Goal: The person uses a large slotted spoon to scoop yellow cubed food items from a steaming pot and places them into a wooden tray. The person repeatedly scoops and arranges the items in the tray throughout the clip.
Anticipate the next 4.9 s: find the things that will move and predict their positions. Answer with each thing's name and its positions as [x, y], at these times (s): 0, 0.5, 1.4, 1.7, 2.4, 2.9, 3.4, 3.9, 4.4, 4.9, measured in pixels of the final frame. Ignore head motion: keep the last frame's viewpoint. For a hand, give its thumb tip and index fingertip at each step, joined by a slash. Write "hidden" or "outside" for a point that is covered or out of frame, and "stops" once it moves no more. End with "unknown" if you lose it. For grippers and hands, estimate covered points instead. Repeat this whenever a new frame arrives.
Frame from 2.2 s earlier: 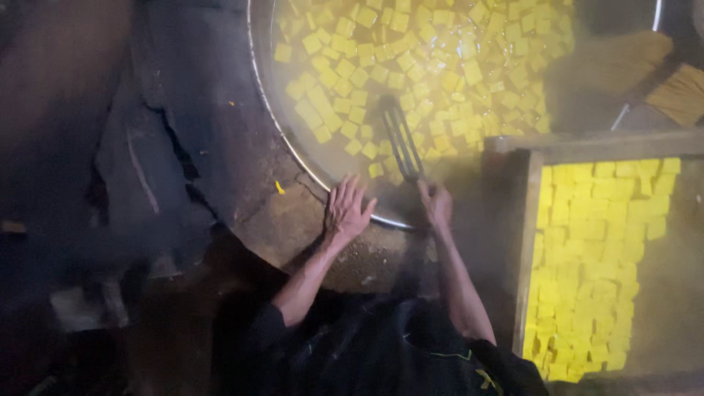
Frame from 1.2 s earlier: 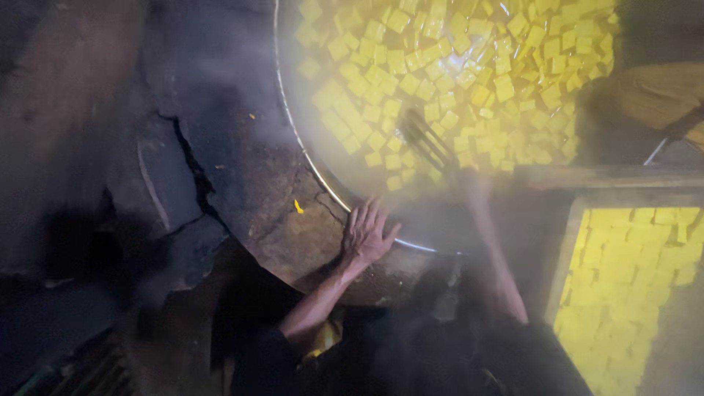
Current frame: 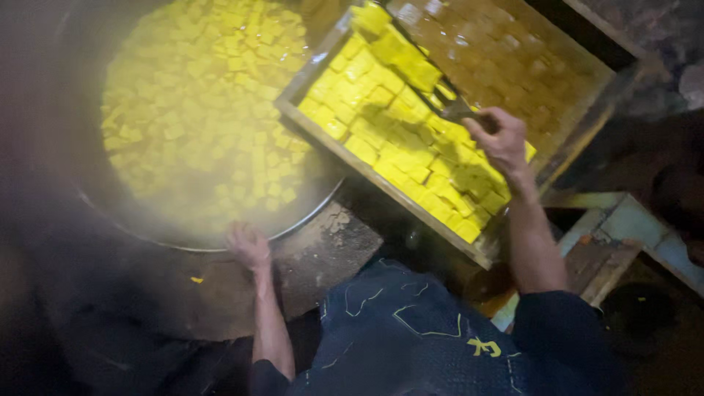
long dark slotted spoon: [425, 77] [483, 84] [516, 115] [483, 79] [270, 145] [246, 174] [200, 201] [214, 182] [204, 96] [540, 117]
scoop of yellow tofu cubes: [398, 51] [451, 81] hidden hidden hidden hidden hidden hidden hidden hidden
scoop of yellow tofu cubes: hidden hidden hidden hidden hidden hidden [180, 202] [201, 176] [183, 80] [528, 96]
left hand: [253, 223]/[241, 218] [288, 185]/[280, 177] [436, 87]/[433, 58] [430, 94]/[429, 67] [269, 233]/[258, 227] [273, 234]/[260, 231] [276, 236]/[265, 233] [280, 236]/[269, 234] [274, 236]/[262, 234] [261, 206]/[253, 203]
right hand: [467, 123]/[471, 120] [515, 131]/[526, 129] [537, 171]/[551, 164] [514, 137]/[521, 130] [329, 176]/[331, 180] [263, 173]/[272, 166] [230, 207]/[239, 196] [222, 190]/[237, 193] [273, 137]/[275, 141] [584, 165]/[589, 164]

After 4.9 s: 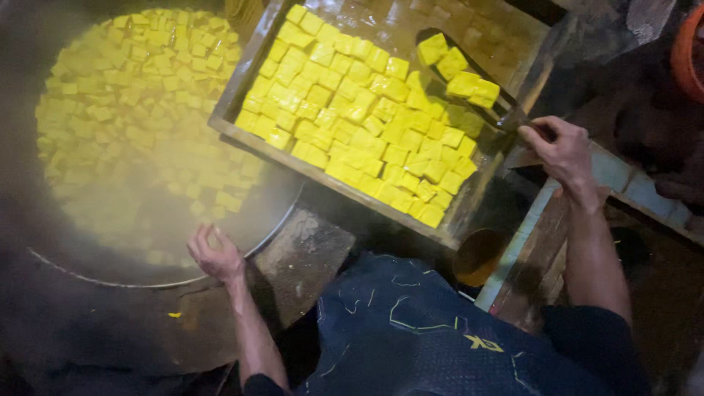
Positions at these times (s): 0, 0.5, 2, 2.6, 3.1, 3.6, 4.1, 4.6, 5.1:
long dark slotted spoon: [475, 88] [508, 77] [553, 69] [197, 203] [170, 208] [222, 182] [122, 170] [237, 40] [373, 10]
scoop of yellow tofu cubes: [456, 70] [465, 88] hidden hidden hidden hidden hidden hidden hidden
scoop of yellow tofu cubes: hidden hidden hidden hidden hidden hidden [108, 165] [203, 12] [328, 4]
left hand: [219, 228]/[211, 226] [377, 109]/[370, 93] [479, 121]/[484, 100] [219, 251]/[194, 249] [240, 253]/[222, 253] [239, 251]/[224, 253] [238, 252]/[222, 253] [223, 247]/[211, 248] [316, 130]/[301, 112]
right hand: [524, 129]/[530, 126] [547, 126]/[567, 122] [594, 136]/[606, 133] [244, 203]/[255, 195] [191, 217]/[205, 210] [249, 189]/[264, 181] [158, 181]/[171, 184] [302, 83]/[306, 86] [400, 44]/[416, 42]

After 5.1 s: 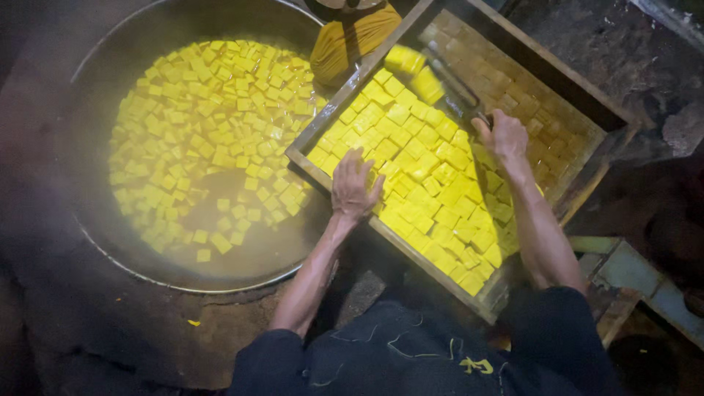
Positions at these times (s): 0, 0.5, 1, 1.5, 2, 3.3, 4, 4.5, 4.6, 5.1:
long dark slotted spoon: [453, 86] [443, 93] [243, 199] [249, 198] [186, 197] [264, 96] [506, 107] [519, 122] [507, 147] [516, 145]
scoop of yellow tofu cubes: hidden hidden hidden hidden [177, 183] [264, 78] [464, 113] hidden hidden hidden
left hand: [380, 178]/[372, 160] [374, 178]/[365, 162] [268, 259]/[246, 252] [281, 265]/[263, 262] [278, 267]/[263, 265] [275, 255]/[258, 252] [394, 187]/[378, 169] [392, 188]/[379, 174] stops
right hand: [472, 120]/[486, 120] [471, 136]/[482, 130] [291, 213]/[299, 213] [258, 202]/[273, 196] [196, 205]/[208, 209] [339, 149]/[340, 147] [523, 157]/[537, 154] [544, 180]/[554, 177] [546, 194]/[558, 190] [544, 200]/[558, 196]

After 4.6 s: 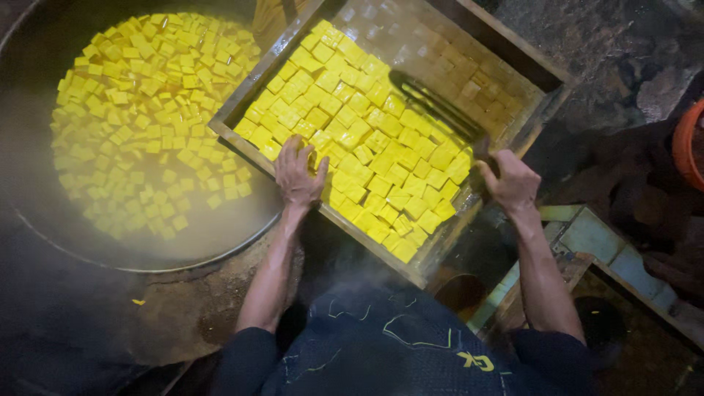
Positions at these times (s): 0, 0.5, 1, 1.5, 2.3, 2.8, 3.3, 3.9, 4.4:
long dark slotted spoon: [442, 113] [449, 111] [186, 176] [203, 178] [197, 155] [169, 165] [185, 205] [82, 153] [462, 131]
scoop of yellow tofu cubes: hidden hidden hidden hidden [196, 155] [157, 161] [172, 207] [64, 147] [452, 115]
left hand: [326, 161]/[311, 147] [320, 164]/[307, 149] [214, 240]/[193, 234] [233, 249]/[216, 245] [240, 251]/[227, 246] [233, 252]/[219, 247] [229, 251]/[216, 248] [231, 261]/[223, 255] [211, 230]/[198, 221]
right hand: [480, 161]/[492, 156] [478, 166]/[492, 161] [244, 198]/[252, 199] [209, 188]/[223, 175] [214, 165]/[230, 159] [195, 175]/[211, 178] [195, 206]/[210, 199] [170, 174]/[176, 174] [500, 174]/[509, 173]

